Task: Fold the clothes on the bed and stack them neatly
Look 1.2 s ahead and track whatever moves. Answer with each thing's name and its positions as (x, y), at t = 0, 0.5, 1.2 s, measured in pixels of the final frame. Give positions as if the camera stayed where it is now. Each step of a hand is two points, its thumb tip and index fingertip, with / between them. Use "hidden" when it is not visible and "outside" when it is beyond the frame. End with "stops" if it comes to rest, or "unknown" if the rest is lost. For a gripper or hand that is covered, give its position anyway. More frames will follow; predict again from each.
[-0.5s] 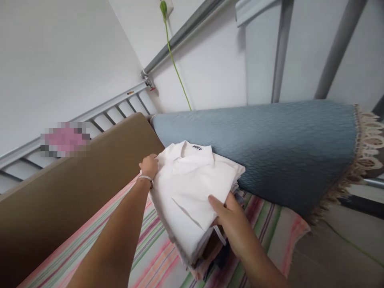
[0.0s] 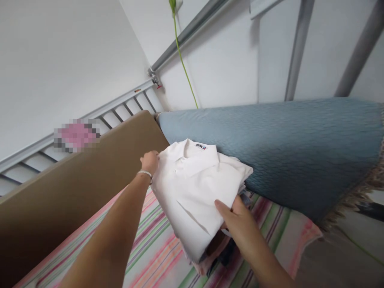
left hand: (156, 156)/(159, 155) (181, 156)/(177, 149) unknown
right hand: (218, 198)/(218, 185) (216, 198)/(211, 189) (184, 176)/(182, 164)

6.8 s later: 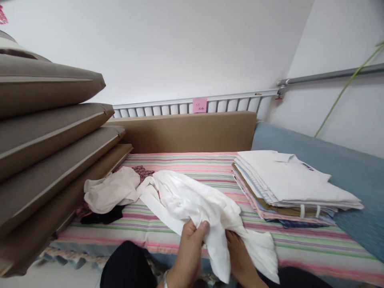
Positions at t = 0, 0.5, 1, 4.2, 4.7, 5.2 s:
white long-sleeved blouse: (198, 210) (186, 214) (182, 210) (182, 209) (184, 214) (188, 216)
left hand: (205, 218)/(206, 217) (132, 192)/(139, 189) (115, 206)/(122, 198) (143, 200)/(139, 193) unknown

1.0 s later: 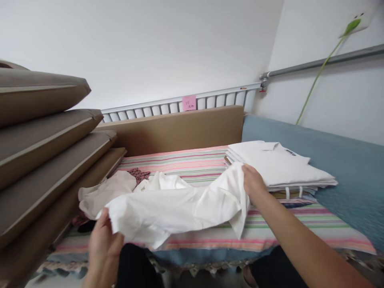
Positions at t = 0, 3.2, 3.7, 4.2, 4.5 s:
white long-sleeved blouse: (177, 206) (179, 206) (183, 210) (185, 212) (187, 213)
left hand: (111, 210)/(117, 201) (141, 202)/(136, 195) unknown
right hand: (239, 168)/(239, 164) (209, 207)/(206, 203) (235, 241)/(241, 253) unknown

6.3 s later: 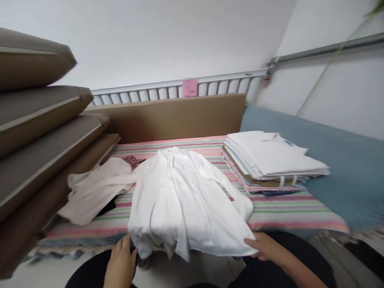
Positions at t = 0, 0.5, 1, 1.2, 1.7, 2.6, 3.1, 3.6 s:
left hand: (134, 248)/(132, 235) (178, 251)/(177, 241) (185, 244)/(188, 238) (173, 212)/(172, 201) (180, 214)/(181, 202) (182, 149)/(182, 150) (169, 193)/(169, 195) (134, 199)/(133, 204)
right hand: (243, 239)/(242, 239) (245, 244)/(247, 245) (252, 244)/(253, 245) (259, 222)/(261, 228) (239, 186)/(238, 186) (232, 230)/(233, 232) (253, 231)/(253, 239) (215, 188)/(218, 190)

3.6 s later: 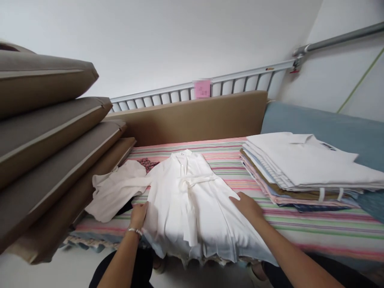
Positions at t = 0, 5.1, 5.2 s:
right hand: (232, 197)/(236, 198) (274, 233)/(273, 231) (274, 233)/(273, 232)

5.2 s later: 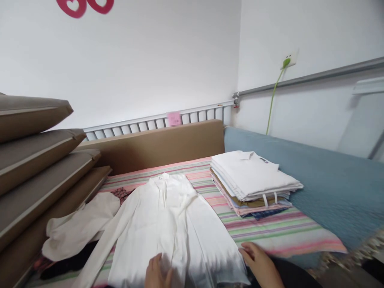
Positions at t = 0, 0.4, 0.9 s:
left hand: (167, 264)/(163, 253) (179, 257)/(176, 247) (185, 246)/(179, 243)
right hand: (241, 248)/(241, 247) (240, 257)/(244, 263) (243, 264)/(246, 270)

